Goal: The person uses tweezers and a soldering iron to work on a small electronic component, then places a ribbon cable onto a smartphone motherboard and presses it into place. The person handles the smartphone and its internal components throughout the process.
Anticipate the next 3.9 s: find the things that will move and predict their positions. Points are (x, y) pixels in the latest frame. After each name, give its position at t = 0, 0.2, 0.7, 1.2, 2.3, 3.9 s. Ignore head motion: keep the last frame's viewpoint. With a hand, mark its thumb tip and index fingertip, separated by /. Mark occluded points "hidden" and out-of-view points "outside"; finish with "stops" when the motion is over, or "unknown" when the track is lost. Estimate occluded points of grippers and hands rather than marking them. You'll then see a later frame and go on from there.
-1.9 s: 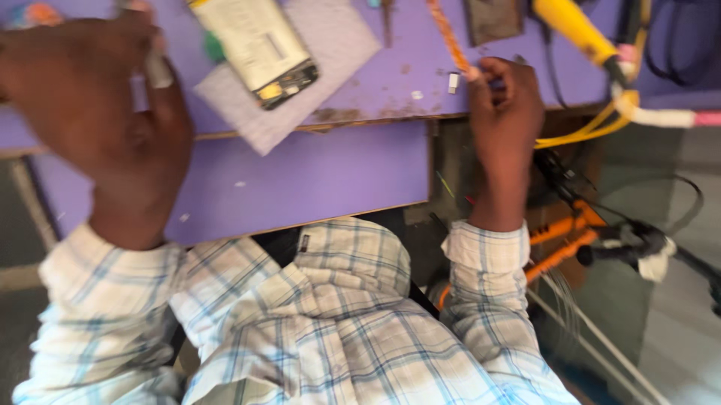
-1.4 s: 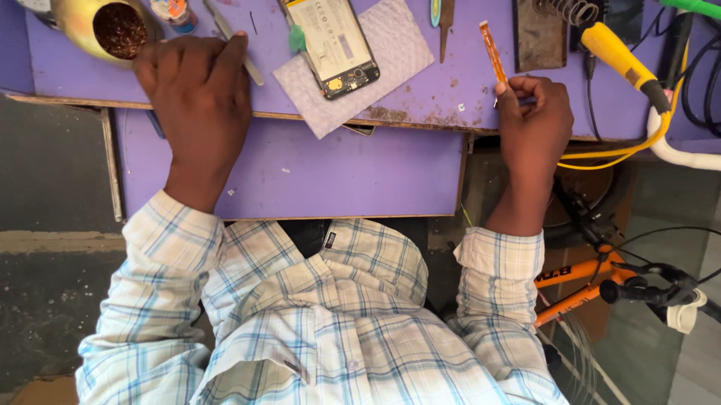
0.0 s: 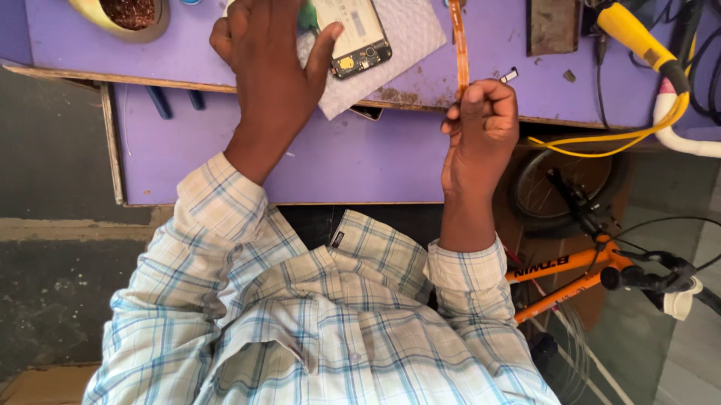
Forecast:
opened smartphone: (351, 28) (354, 26) (361, 29) (359, 30) (362, 37) (358, 44)
left hand: (331, 36)/outside (358, 36)/(315, 4) (314, 47)/(313, 38) (325, 46)/(324, 40) (335, 54)/(327, 46) (314, 40)/(310, 43)
right hand: (476, 85)/(476, 86) (467, 89)/(472, 84) (452, 78)/(465, 64) (391, 11)/(399, 17) (352, 53)/(384, 40) (352, 55)/(376, 39)

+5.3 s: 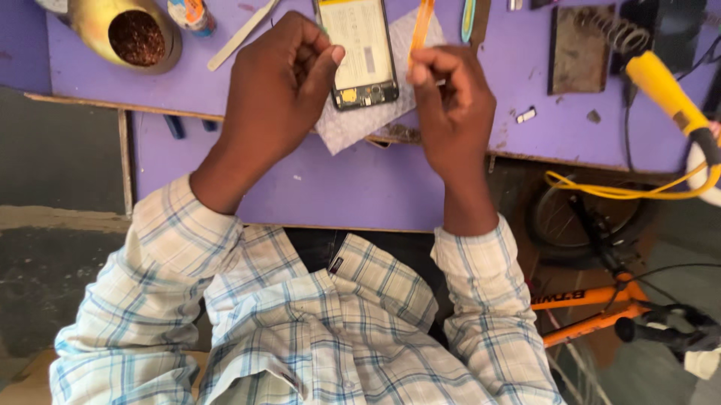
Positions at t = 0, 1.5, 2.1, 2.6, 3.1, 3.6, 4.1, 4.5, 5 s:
orange ribbon cable: (422, 25) (382, 19) (383, 20) (389, 28) stops
opened smartphone: (358, 45) (356, 24) (357, 26) (365, 28) stops
left hand: (338, 54)/(322, 58) (341, 10)/outside (341, 4)/outside (352, 12)/outside (348, 13)/outside (355, 3)/outside (352, 4)/outside (351, 6)/outside (351, 19)/outside
right hand: (417, 67)/(417, 56) (408, 71)/(399, 73) (393, 86)/(398, 76) (379, 101)/(393, 77) (380, 97)/(393, 73) (380, 94)/(393, 73) (373, 101)/(389, 73) (372, 99)/(388, 71) (374, 94)/(390, 68)

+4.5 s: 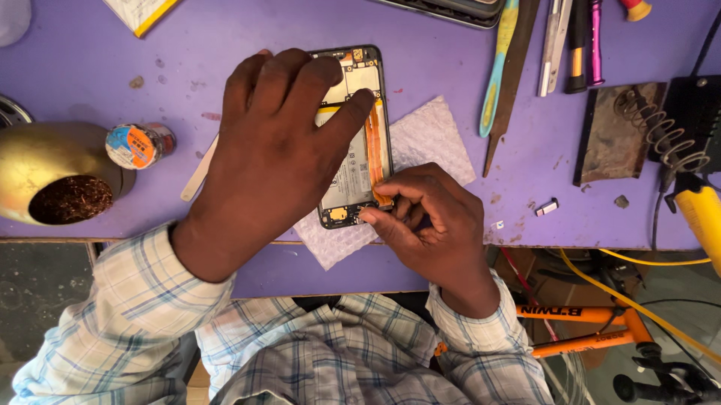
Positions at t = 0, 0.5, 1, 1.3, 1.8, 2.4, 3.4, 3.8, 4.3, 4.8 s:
left hand: (340, 133)/(363, 91) (340, 143)/(365, 84) (333, 138)/(362, 91) (338, 145)/(364, 92) (337, 137)/(361, 101) (371, 191)/(348, 103) stops
right hand: (365, 214)/(382, 187) (367, 211)/(384, 186) (365, 210)/(385, 187) (364, 210)/(383, 186) (370, 212)/(384, 186) (394, 205)/(387, 192) (398, 203)/(396, 193) (401, 202)/(400, 193) (399, 206)/(391, 195) (382, 214)/(383, 196)

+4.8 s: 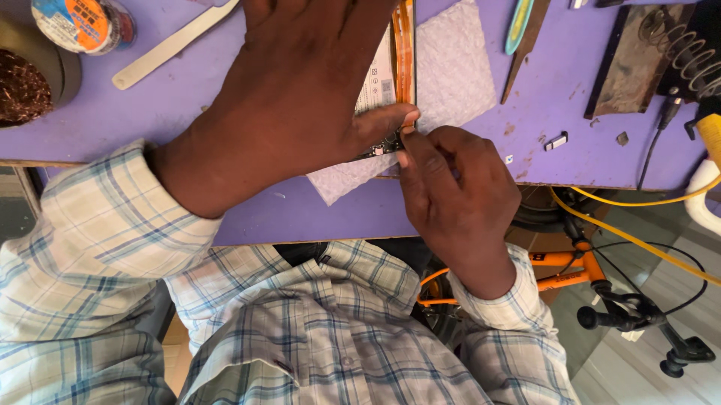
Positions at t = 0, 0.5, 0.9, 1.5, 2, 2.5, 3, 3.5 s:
right hand: (403, 152)/(411, 130) (412, 146)/(420, 131) (410, 145)/(419, 128) (416, 149)/(417, 130) (427, 150)/(412, 125) (442, 145)/(433, 129) (425, 150)/(419, 126) (434, 151)/(416, 126)

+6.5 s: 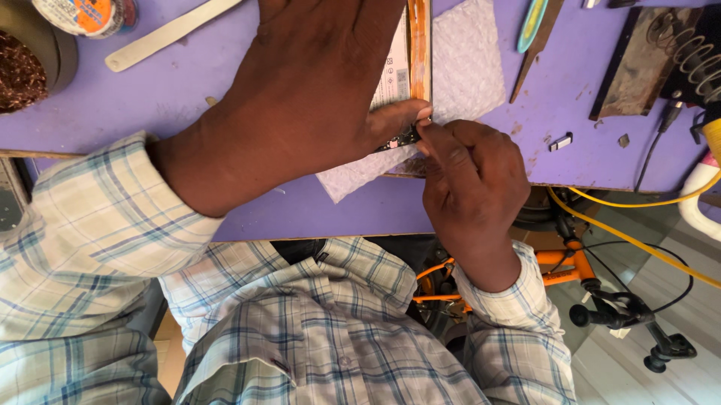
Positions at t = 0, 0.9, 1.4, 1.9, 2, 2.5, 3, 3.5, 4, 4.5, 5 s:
orange ribbon cable: (419, 49) (415, 46) (423, 46) (432, 45) (434, 44) (471, 66) (441, 285) (405, 339) hidden hidden hidden
opened smartphone: (399, 62) (395, 57) (398, 53) (401, 48) (404, 56) (453, 78) (443, 281) (414, 342) (415, 368) (426, 394) (420, 399)
right hand: (440, 147)/(428, 122) (427, 145)/(423, 123) (412, 147)/(448, 119) (354, 156)/(450, 97) (364, 152)/(458, 96) (444, 168)/(542, 104) (496, 311)/(514, 267) (434, 343)/(458, 310) (433, 373)/(465, 358) (434, 395)/(470, 401) (425, 394)/outside

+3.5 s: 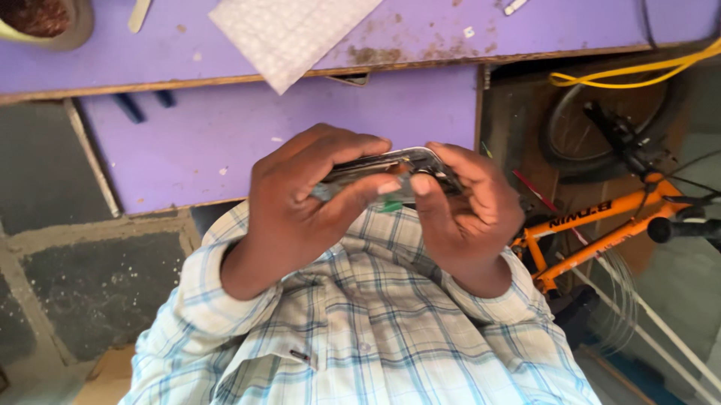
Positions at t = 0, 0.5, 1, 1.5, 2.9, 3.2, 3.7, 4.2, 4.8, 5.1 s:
opened smartphone: (389, 171) (390, 189) (401, 202) (397, 209) (388, 182) (388, 184) (398, 195) (404, 208) stops
left hand: (395, 186)/(382, 141) (394, 204)/(390, 167) (396, 219)/(397, 181) (395, 226)/(393, 192) (387, 195)/(392, 171) (390, 197)/(394, 175) (393, 208)/(406, 178) (398, 224)/(409, 199) stops
right hand: (420, 183)/(439, 147) (420, 202)/(444, 172) (417, 212)/(444, 193) (411, 217)/(438, 203) (407, 191)/(430, 164) (409, 194)/(434, 167) (408, 200)/(433, 176) (405, 214)/(435, 194) stops

